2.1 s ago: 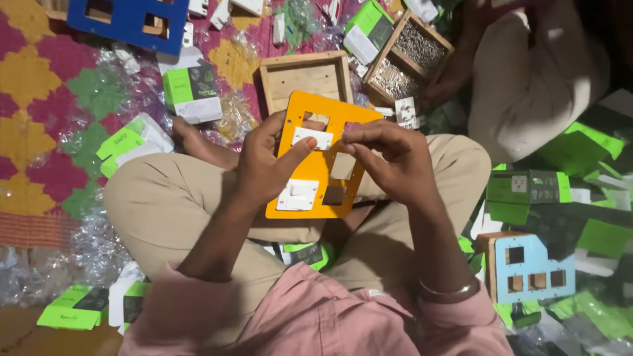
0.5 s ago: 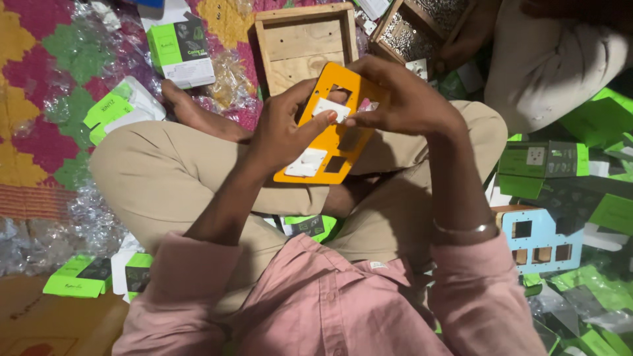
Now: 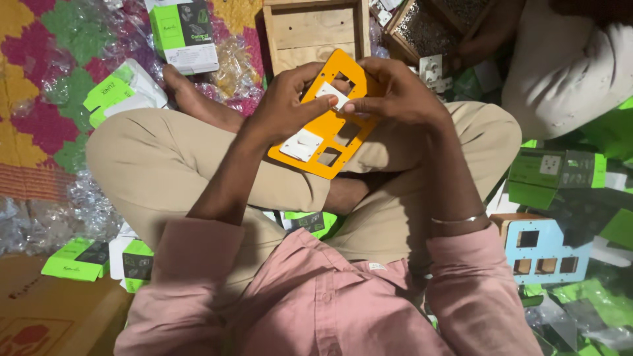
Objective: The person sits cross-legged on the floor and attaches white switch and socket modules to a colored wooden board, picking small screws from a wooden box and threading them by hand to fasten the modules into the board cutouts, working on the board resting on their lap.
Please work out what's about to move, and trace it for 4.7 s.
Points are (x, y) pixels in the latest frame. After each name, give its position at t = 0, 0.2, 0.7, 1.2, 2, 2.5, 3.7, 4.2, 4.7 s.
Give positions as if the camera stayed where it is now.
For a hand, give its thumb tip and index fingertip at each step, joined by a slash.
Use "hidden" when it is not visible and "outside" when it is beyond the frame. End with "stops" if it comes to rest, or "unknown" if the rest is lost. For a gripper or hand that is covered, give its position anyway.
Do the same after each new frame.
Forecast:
left hand: (334, 101)/(340, 81) (332, 100)/(339, 79) (327, 96)/(328, 76) (322, 95)/(322, 80) (325, 95)/(326, 83) (328, 92)/(328, 76) (324, 86)/(327, 71) (323, 87)/(329, 74) (328, 87)/(328, 77)
right hand: (350, 111)/(344, 78) (346, 111)/(342, 80) (347, 104)/(346, 75) outside outside (357, 80)/(353, 69) (333, 88)/(331, 81) (330, 87)/(330, 77) (348, 73)/(353, 45)

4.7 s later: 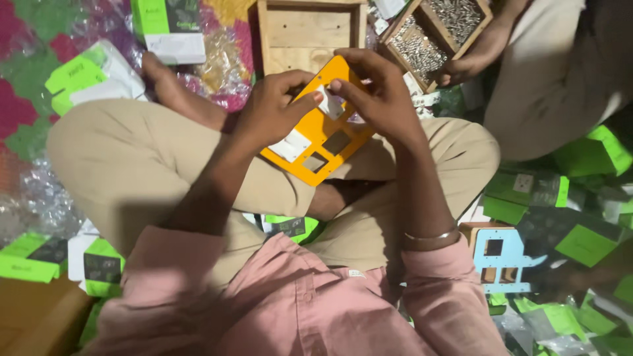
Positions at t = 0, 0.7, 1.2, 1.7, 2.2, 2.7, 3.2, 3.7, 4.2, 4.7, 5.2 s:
orange switchboard panel with white switches: (318, 123) (329, 111) (326, 102) (318, 117) (333, 110) (316, 72) (296, 50) (305, 31) (316, 12) outside outside
left hand: (321, 95)/(321, 84) (300, 77)/(310, 68) (293, 68)/(303, 60) (301, 82)/(309, 73) (322, 113)/(318, 66) (304, 87)/(265, 31) (254, 50)/(212, 1) (348, 107)/(330, 48) (362, 101)/(335, 44) (332, 58)/(311, 19) (298, 72)/(269, 21)
right hand: (342, 82)/(349, 54) (399, 44)/(400, 42) (399, 41)/(400, 41) (405, 23)/(409, 31) (366, 67)/(360, 68) (384, 60)/(370, 56) (342, 110)/(344, 75) (318, 109)/(334, 75) (322, 96)/(330, 84) (319, 103)/(323, 82) (315, 105)/(316, 89)

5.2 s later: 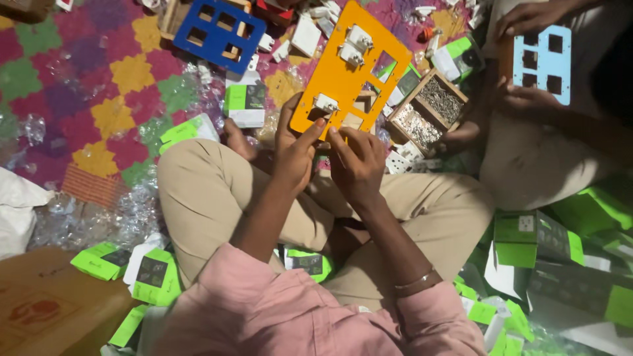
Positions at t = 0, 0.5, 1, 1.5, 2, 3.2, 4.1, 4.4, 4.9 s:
orange switchboard panel with white switches: (351, 75) (338, 87) (303, 92) (298, 88) (309, 93) (352, 114) stops
left hand: (322, 124)/(306, 95) (318, 127)/(301, 103) (294, 126)/(276, 112) (285, 125)/(267, 112) (293, 127)/(277, 112) (325, 140)/(315, 126) (332, 143)/(321, 128) (337, 140)/(327, 125) (336, 139)/(326, 123)
right hand: (333, 147)/(332, 131) (331, 153)/(326, 133) (397, 120)/(401, 113) (412, 121)/(412, 121) (409, 118)/(412, 112) (346, 147)/(348, 138) (347, 146)/(348, 136) (347, 138)/(351, 132) (348, 139)/(350, 133)

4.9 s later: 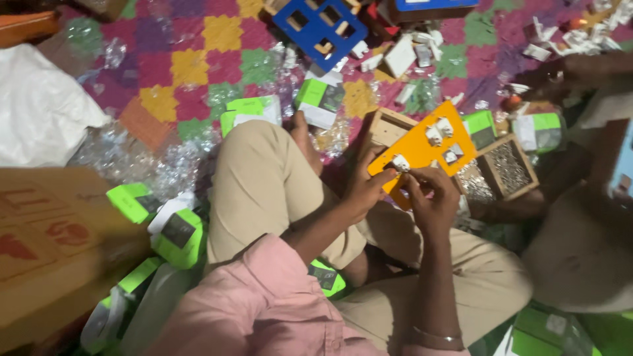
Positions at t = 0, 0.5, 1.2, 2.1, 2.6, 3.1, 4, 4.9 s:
orange switchboard panel with white switches: (421, 153) (403, 158) (404, 160) (402, 162) (398, 157) (401, 158) (400, 163) (408, 159)
left hand: (394, 172)/(389, 152) (376, 173)/(371, 151) (377, 174)/(373, 156) (375, 175)/(372, 155) (372, 172)/(368, 149) (373, 172)/(369, 150) (373, 174)/(371, 155) (381, 176)/(375, 152)
right hand: (408, 178)/(412, 172) (392, 184)/(397, 176) (397, 183)/(401, 178) (395, 183)/(401, 179) (494, 223)/(505, 218) (448, 203)/(457, 195) (393, 184)/(399, 179) (395, 183)/(400, 176)

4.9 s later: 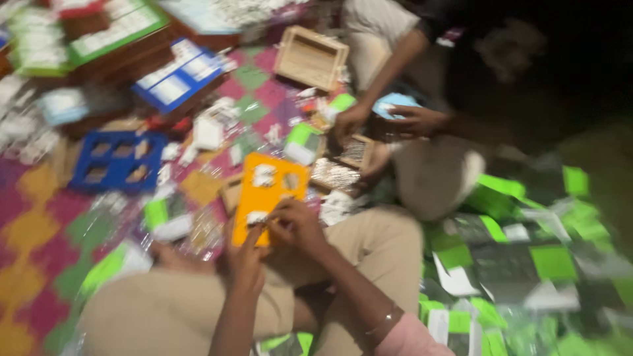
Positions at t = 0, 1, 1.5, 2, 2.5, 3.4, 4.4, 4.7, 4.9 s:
orange switchboard panel with white switches: (270, 198) (270, 189) (272, 189) (270, 189) (270, 189) (270, 188) (263, 181) stops
left hand: (260, 227)/(244, 213) (262, 211)/(248, 198) (263, 212)/(250, 199) (262, 212)/(250, 199) (261, 211)/(249, 198) (262, 211)/(249, 200) (253, 222)/(236, 207) stops
right hand: (274, 224)/(273, 216) (267, 214)/(267, 205) (267, 214)/(268, 206) (267, 213)/(269, 205) (270, 210)/(272, 204) (266, 213)/(270, 208) (267, 228)/(270, 210) stops

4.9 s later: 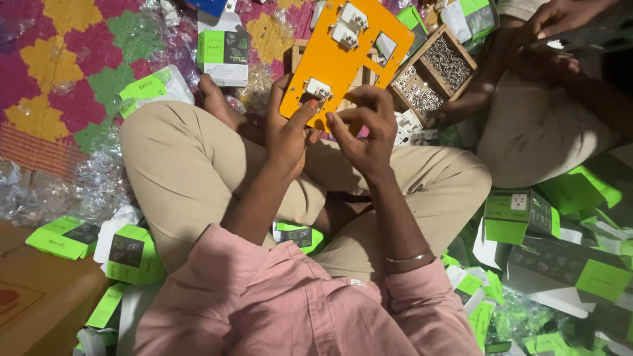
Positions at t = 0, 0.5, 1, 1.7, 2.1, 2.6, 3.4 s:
orange switchboard panel with white switches: (344, 62) (346, 61) (344, 59) (340, 60) (342, 59) (338, 61) (366, 124)
left hand: (315, 102)/(300, 77) (313, 103)/(300, 77) (312, 102)/(298, 76) (311, 101)/(296, 76) (310, 101)/(297, 77) (309, 99)/(295, 77) (329, 172)/(349, 169)
right hand: (330, 117)/(346, 99) (329, 115)/(343, 99) (326, 118)/(341, 100) (323, 117)/(337, 97) (322, 120)/(338, 94) (330, 114)/(342, 99) (374, 168)/(359, 157)

